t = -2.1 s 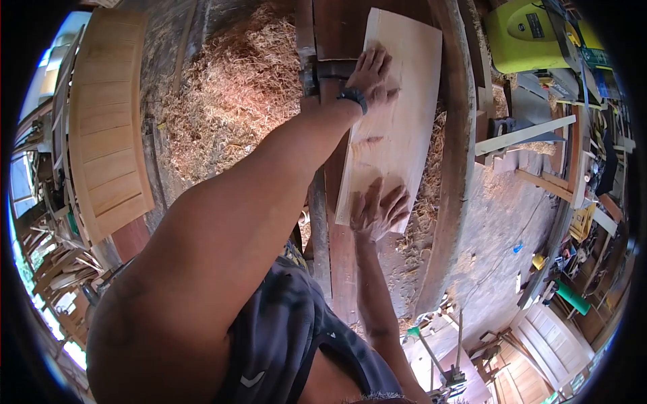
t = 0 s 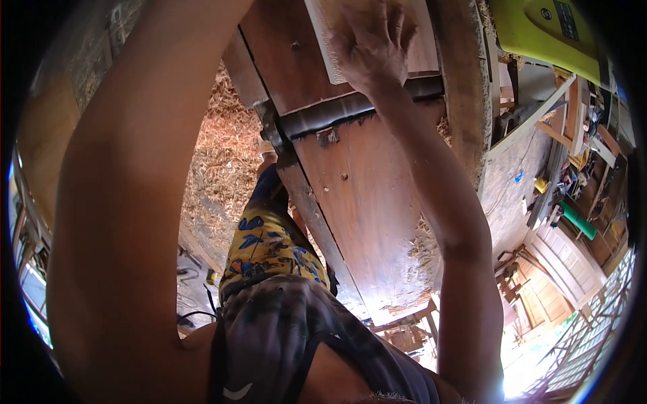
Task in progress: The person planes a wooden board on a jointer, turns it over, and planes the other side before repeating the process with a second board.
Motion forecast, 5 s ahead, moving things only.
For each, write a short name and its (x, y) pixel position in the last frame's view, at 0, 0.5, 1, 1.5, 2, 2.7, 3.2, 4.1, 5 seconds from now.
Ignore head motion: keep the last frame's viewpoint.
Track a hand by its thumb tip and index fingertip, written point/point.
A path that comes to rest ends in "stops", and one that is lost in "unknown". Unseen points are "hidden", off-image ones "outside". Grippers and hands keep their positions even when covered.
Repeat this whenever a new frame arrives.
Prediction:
light wooden board: hidden hidden outside (296, 22) (340, 232) (355, 259) (376, 266) (392, 239) (398, 231)

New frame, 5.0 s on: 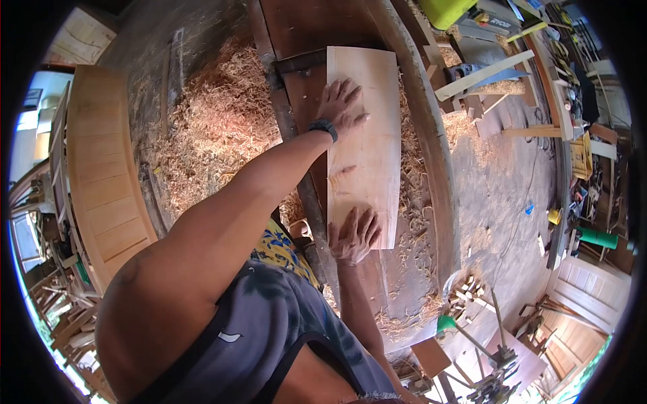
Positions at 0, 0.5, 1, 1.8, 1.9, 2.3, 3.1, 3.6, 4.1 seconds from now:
light wooden board: (365, 144) (362, 137) (358, 127) (355, 116) (355, 114) (352, 110) (350, 97) (347, 88) (343, 76)
left hand: (366, 117)/(358, 88) (365, 110)/(356, 82) (362, 102)/(352, 75) (357, 91)/(349, 65) (357, 90)/(348, 64) (355, 84)/(346, 59) (353, 72)/(344, 50) (350, 64)/(341, 43) (346, 53)/(338, 32)
right hand: (332, 223)/(357, 207) (333, 216)/(357, 201) (333, 209)/(357, 194) (332, 199)/(354, 183) (331, 198)/(354, 182) (330, 194)/(354, 178) (328, 180)/(351, 164) (325, 169)/(349, 152) (324, 155)/(347, 139)

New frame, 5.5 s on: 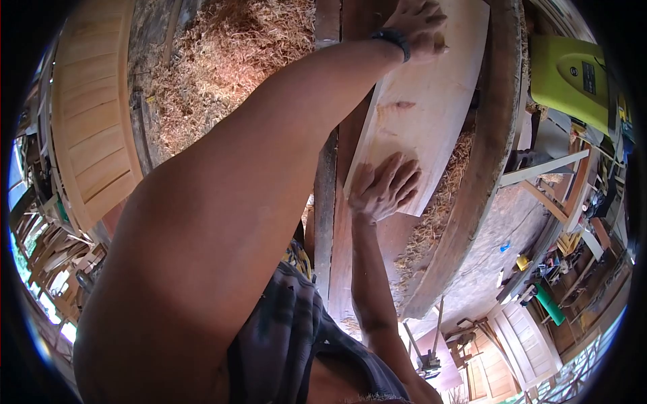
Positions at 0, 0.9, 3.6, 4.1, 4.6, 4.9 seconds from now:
light wooden board: (425, 91) (428, 69) hidden hidden outside outside
left hand: (442, 43)/(441, 12) (443, 22)/outside unknown
right hand: (368, 165)/(402, 155) (377, 137)/(413, 126) unknown

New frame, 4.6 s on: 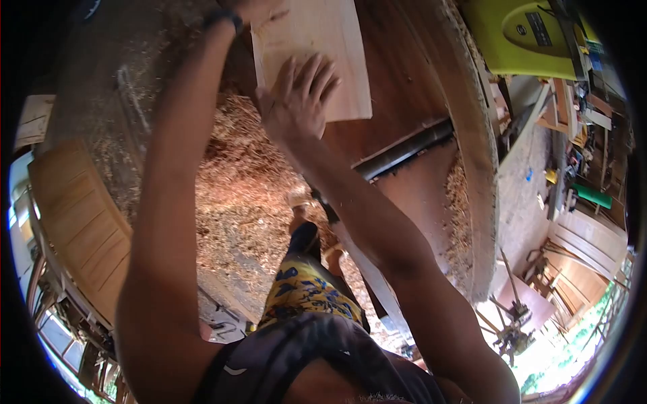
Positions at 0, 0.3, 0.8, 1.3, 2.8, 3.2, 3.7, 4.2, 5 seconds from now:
light wooden board: (308, 35) (250, 24) (277, 56) (360, 206) (446, 309) (449, 307) (448, 310) (447, 325) (435, 320)
left hand: (274, 2)/outside (198, 78)/(192, 89) (235, 147)/(221, 172) (374, 308)/(363, 297) (441, 305)/(468, 296) (441, 304)/(467, 295) (439, 308)/(465, 299) (434, 315)/(459, 309) (429, 323)/(441, 313)
right hand: (249, 97)/(280, 60) (191, 159)/(194, 130) (256, 205)/(246, 210) (402, 281)/(376, 271) (409, 340)/(403, 339) (417, 341)/(411, 338) (441, 339)/(436, 334) (463, 344)/(464, 331) (459, 339)/(452, 328)

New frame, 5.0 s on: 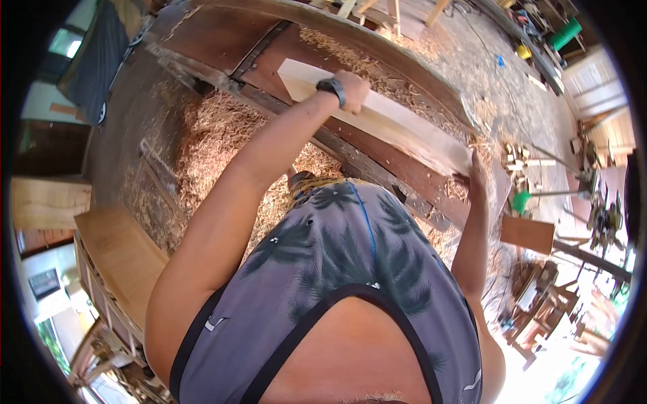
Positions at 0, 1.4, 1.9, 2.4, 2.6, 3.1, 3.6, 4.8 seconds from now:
light wooden board: (384, 119) (337, 102) (325, 84) (322, 75) (320, 70) (319, 66) (312, 63) (299, 56)
left hand: (358, 108)/(359, 91) (312, 108)/(301, 90) (319, 82)/(302, 67) (316, 67)/(299, 55) (313, 62)/(299, 51) (304, 56)/(298, 48) (299, 53)/(292, 45) (284, 48)/(279, 40)
right hand: (473, 151)/(464, 157) (397, 177)/(404, 164) (364, 149)/(368, 124) (352, 136)/(360, 110) (349, 131)/(357, 105) (345, 123)/(353, 98) (341, 117)/(348, 93) unknown

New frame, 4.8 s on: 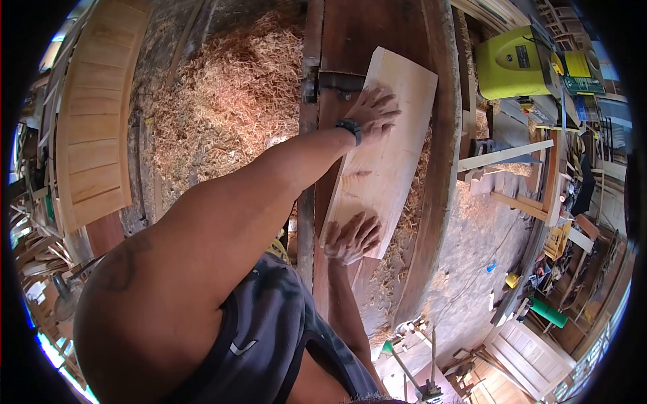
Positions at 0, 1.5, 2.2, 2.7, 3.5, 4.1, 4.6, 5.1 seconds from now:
light wooden board: (385, 154) (384, 116) (384, 100) (383, 87) (382, 71) (387, 66) (384, 62) (385, 53)
left hand: (389, 129)/(398, 113) (393, 92)/(400, 79) (395, 75)/(400, 63) (395, 63)/(398, 53) (395, 45)/(398, 35) (394, 38)/(396, 31) (397, 31)/(399, 22) outside/(397, 1)

